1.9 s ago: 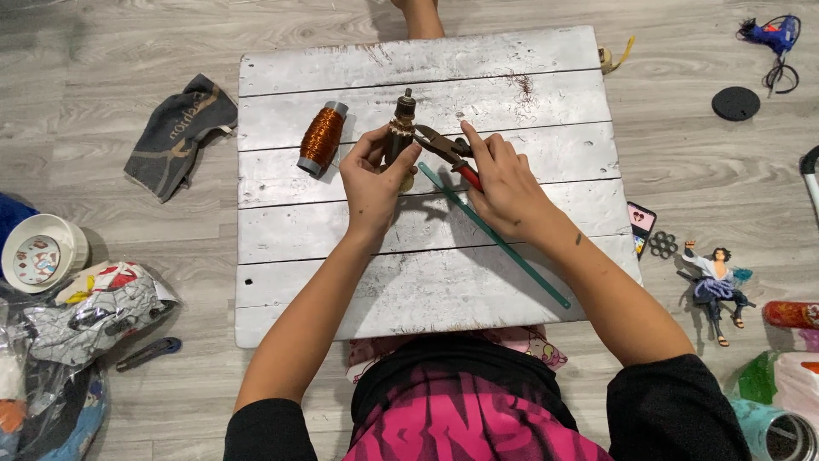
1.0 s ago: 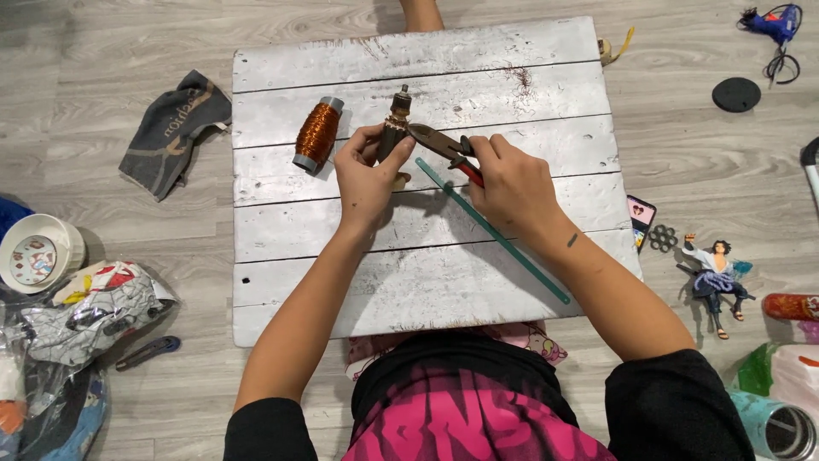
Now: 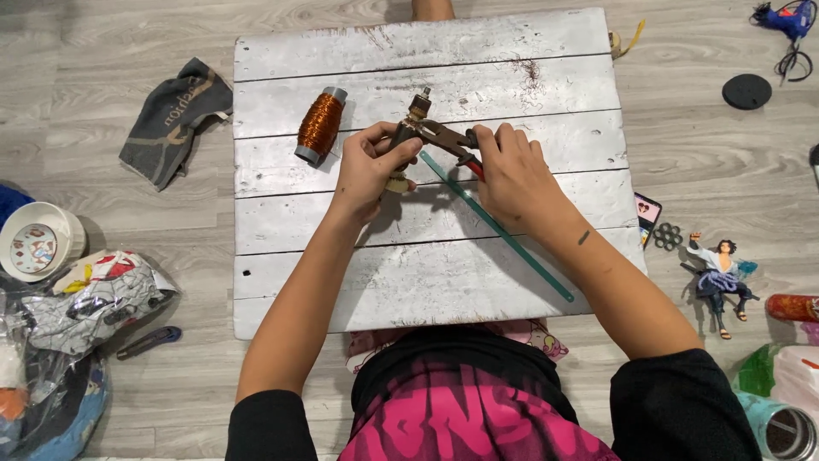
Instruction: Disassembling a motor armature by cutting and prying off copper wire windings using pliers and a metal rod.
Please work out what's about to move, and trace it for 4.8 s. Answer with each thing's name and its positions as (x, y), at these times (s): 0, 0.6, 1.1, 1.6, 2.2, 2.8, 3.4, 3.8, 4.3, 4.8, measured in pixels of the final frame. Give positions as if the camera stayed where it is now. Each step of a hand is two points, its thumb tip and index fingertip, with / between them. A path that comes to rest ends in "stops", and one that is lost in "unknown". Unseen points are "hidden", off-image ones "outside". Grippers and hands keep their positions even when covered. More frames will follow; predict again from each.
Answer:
left hand: (418, 141)/(413, 137) (415, 143)/(409, 138) (414, 138)/(409, 135) (412, 136)/(407, 129) (415, 139)/(397, 116) (419, 141)/(398, 118) (411, 135)/(409, 128) (411, 137)/(410, 132) (411, 136)/(407, 124) (420, 143)/(406, 125)
right hand: (488, 172)/(475, 129) (484, 170)/(477, 143) (476, 192)/(466, 170) (481, 192)/(466, 167) (478, 196)/(459, 145) (479, 182)/(478, 162) (479, 191)/(473, 168) (482, 196)/(469, 172) (485, 192)/(470, 161) (480, 185)/(465, 141)

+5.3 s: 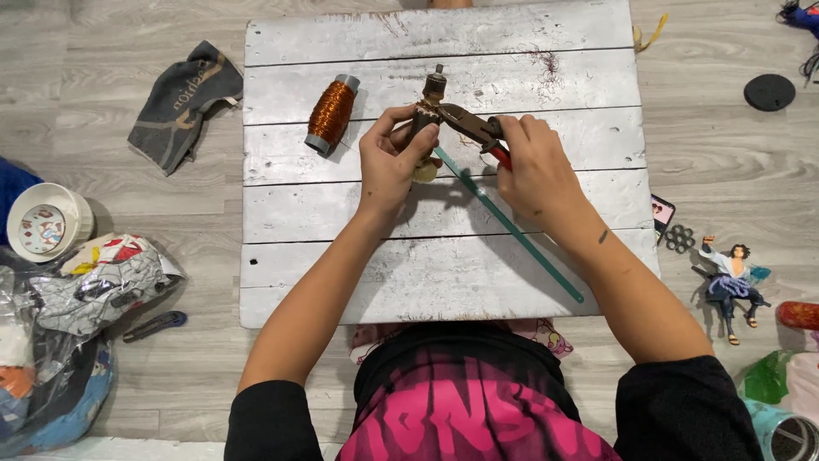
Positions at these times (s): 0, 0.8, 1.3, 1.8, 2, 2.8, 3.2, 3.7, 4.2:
red-handled cutting pliers: (493, 145) (500, 143) (486, 147) (480, 155) (481, 156) (485, 163) (485, 168) (479, 165) (476, 162)
left hand: (435, 125)/(427, 111) (433, 128)/(430, 114) (437, 132)/(415, 106) (439, 136)/(415, 106) (440, 139)/(418, 108) (423, 130)/(421, 107) (414, 119)/(425, 109) (421, 127)/(411, 98) (424, 129)/(415, 103)
right hand: (508, 159)/(497, 123) (512, 167)/(496, 143) (501, 177)/(496, 119) (495, 188)/(482, 121) (497, 181)/(485, 122) (495, 202)/(476, 189) (502, 207)/(467, 185) (496, 195)/(475, 137) (492, 193)/(481, 124)

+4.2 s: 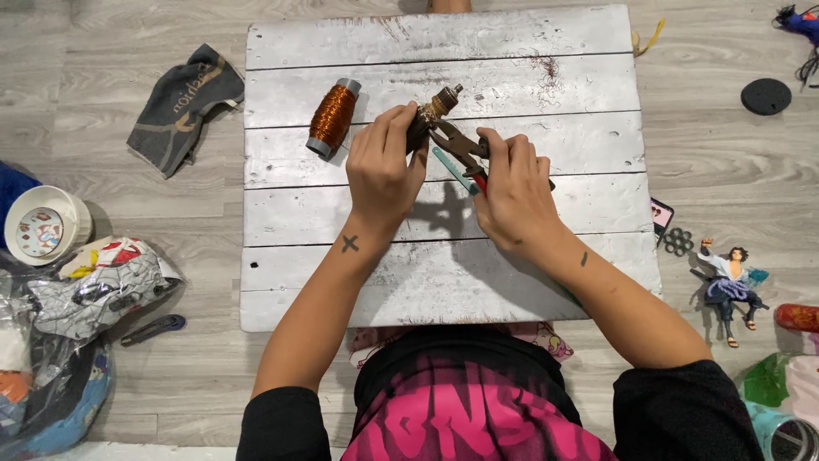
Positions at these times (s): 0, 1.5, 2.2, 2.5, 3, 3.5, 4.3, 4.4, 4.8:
red-handled cutting pliers: (475, 161) (485, 163) (491, 148) (495, 151) (486, 157) (486, 158) (492, 154) (498, 150) (496, 159)
left hand: (423, 127)/(414, 101) (429, 140)/(409, 86) (428, 134)/(403, 100) (431, 130)/(404, 106) (433, 132)/(410, 111) (436, 139)/(415, 113) (440, 145)/(420, 118) (440, 143)/(417, 110) (445, 143)/(422, 122)
right hand: (491, 192)/(480, 122) (488, 184)/(481, 176) (506, 193)/(459, 131) (502, 179)/(494, 127) (496, 170)/(495, 125) (501, 164)/(499, 120) (496, 159)/(504, 121) (501, 156)/(506, 116) (494, 191)/(475, 154)

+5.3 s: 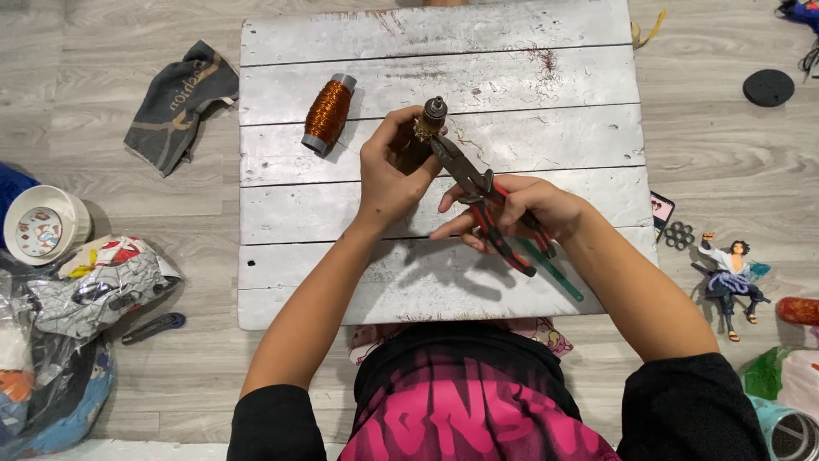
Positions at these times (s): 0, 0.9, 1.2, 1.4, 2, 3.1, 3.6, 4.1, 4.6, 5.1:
motor armature: (421, 136) (421, 142) (418, 133) (413, 132) (422, 139) (418, 142) (421, 132) (431, 137) (456, 150) (462, 150)
red-handled cutting pliers: (484, 200) (487, 210) (483, 206) (481, 199) (473, 205) (478, 206) (494, 187) (499, 154) (499, 156) (559, 191)
left hand: (448, 151)/(432, 116) (437, 144)/(431, 119) (447, 139)/(422, 112) (442, 138)/(420, 110) (455, 148)/(430, 119) (455, 148)/(423, 122) (449, 142)/(426, 116) (440, 144)/(411, 107) (463, 162)/(448, 131) (465, 160)/(451, 137)
right hand: (515, 221)/(448, 205) (518, 232)/(438, 214) (511, 228)/(437, 214) (507, 218)/(437, 206) (503, 228)/(438, 221) (495, 233)/(479, 242) (517, 199)/(484, 213) (502, 169)/(522, 160) (495, 161)/(515, 141) (460, 184)/(462, 130)

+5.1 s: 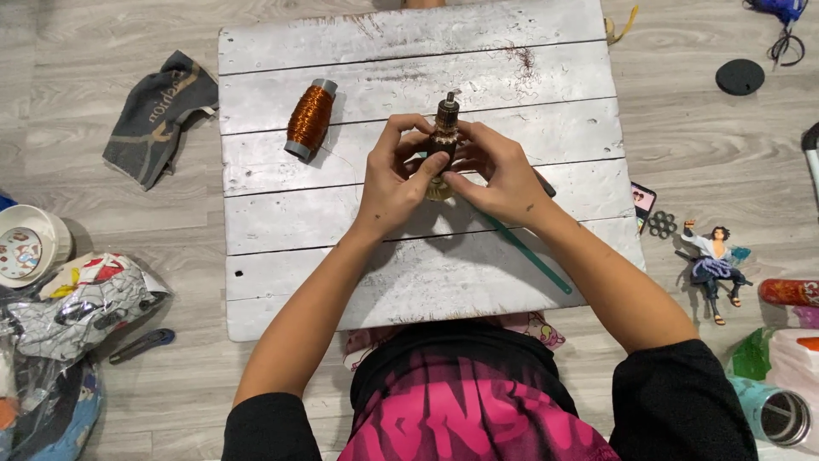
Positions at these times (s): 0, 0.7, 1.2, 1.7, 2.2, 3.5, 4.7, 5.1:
motor armature: (443, 143) (447, 148) (447, 148) (443, 156) (445, 156) stops
left hand: (446, 152)/(432, 131) (452, 156)/(438, 135) (451, 157)/(442, 141) (424, 146)/(433, 142) (432, 149)/(430, 145) (433, 150)/(434, 148) stops

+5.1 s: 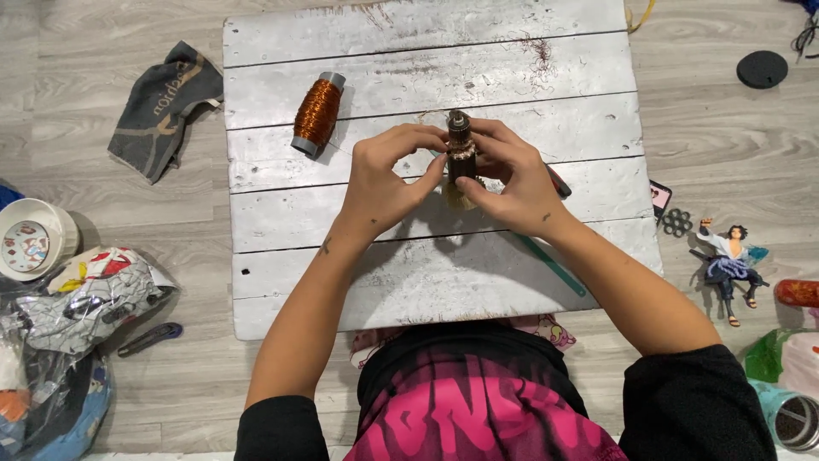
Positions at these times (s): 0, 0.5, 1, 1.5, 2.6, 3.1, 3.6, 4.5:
left hand: (445, 154)/(448, 150) (450, 152)/(451, 143) (448, 146)/(453, 144) (450, 148)/(452, 143) (441, 155)/(444, 152) (440, 159)/(438, 160) (435, 155)/(438, 160) (429, 162)/(434, 154)
right hand: (458, 181)/(454, 133) (461, 179)/(457, 132) (460, 179)/(455, 131) (459, 179)/(455, 132) (453, 185)/(452, 138) (452, 186)/(450, 142) (452, 186)/(450, 143) (460, 195)/(445, 157)

